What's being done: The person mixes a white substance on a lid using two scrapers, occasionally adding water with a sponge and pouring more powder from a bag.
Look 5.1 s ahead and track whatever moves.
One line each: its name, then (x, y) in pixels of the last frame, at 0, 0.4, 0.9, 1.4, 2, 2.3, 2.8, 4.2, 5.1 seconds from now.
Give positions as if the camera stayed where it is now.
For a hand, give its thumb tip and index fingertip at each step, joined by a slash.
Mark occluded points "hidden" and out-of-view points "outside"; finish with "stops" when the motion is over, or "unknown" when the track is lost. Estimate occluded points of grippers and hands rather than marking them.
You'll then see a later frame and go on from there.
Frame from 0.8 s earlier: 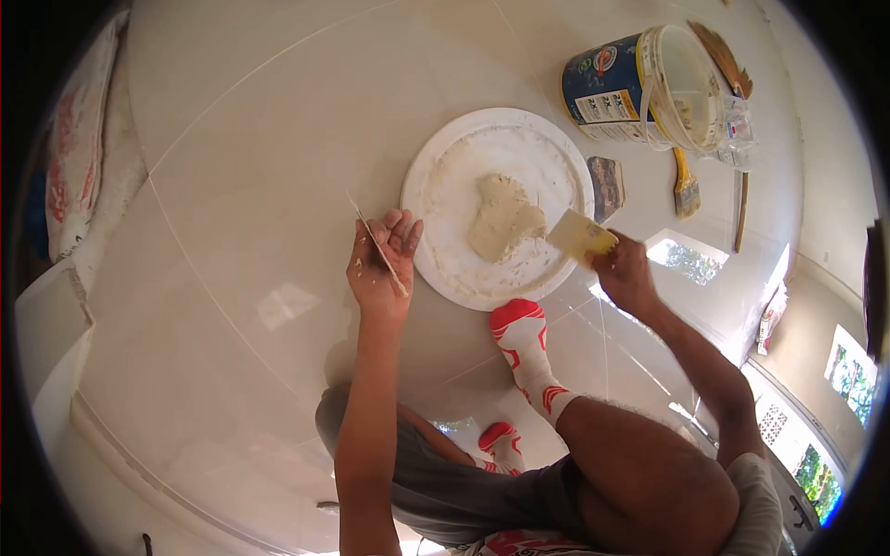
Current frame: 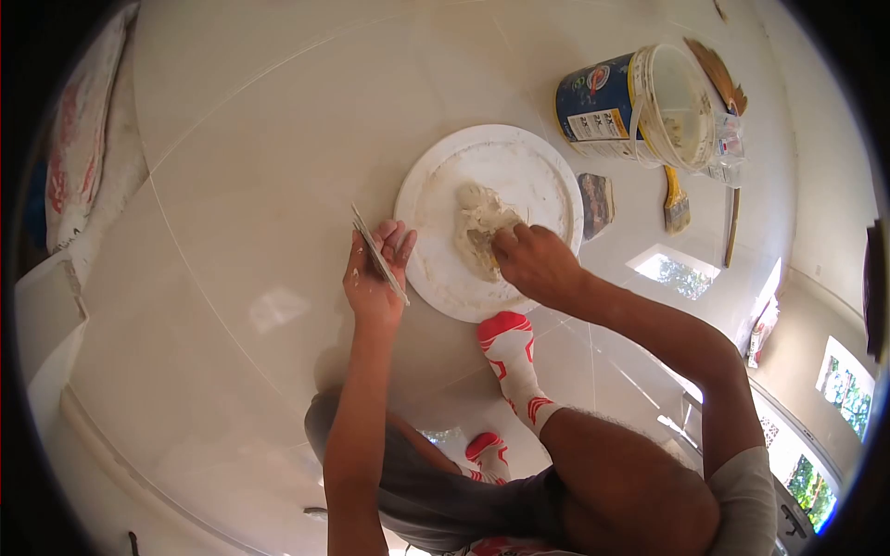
yellow plastic scraper: (492, 245) (483, 228) (513, 257) (490, 242) (528, 209) (445, 186) (572, 245) (491, 211) (463, 171)
left hand: (354, 237)/(373, 251) (353, 239)/(375, 233) (355, 236)/(377, 239) (354, 239)/(376, 221) (350, 238)/(369, 225) (350, 236)/(370, 235) (349, 234)/(369, 244) (348, 235)/(369, 235) (350, 234)/(374, 230)
right hand: (518, 255)/(505, 245) (515, 232)/(503, 223) (519, 262)/(517, 263) (524, 238)/(511, 229) (549, 215)/(539, 209) (478, 193)/(465, 180) (579, 266)/(572, 250) (520, 202)/(508, 195) (490, 157)/(474, 156)

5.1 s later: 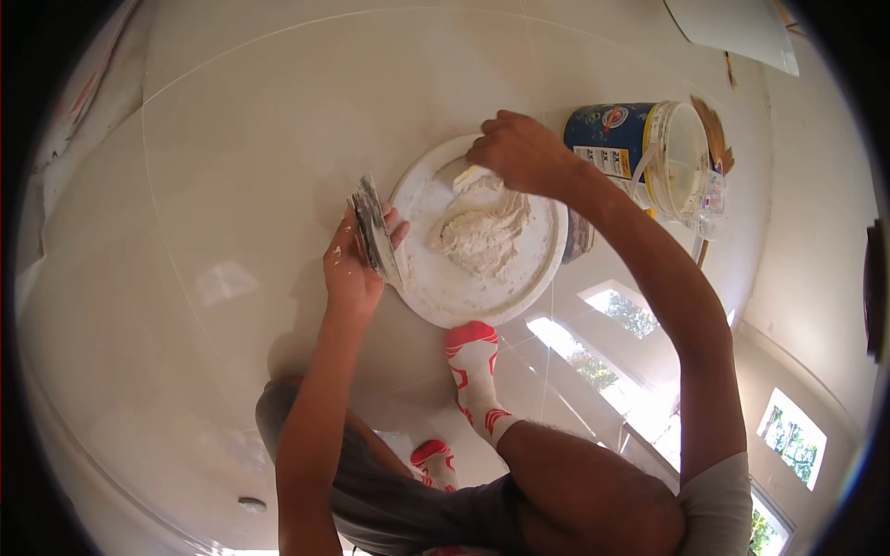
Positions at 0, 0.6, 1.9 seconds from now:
yellow plastic scraper: (471, 175) (525, 235) (463, 274)
right hand: (501, 168)/(486, 163) (517, 254)/(514, 246) (490, 262)/(491, 261)

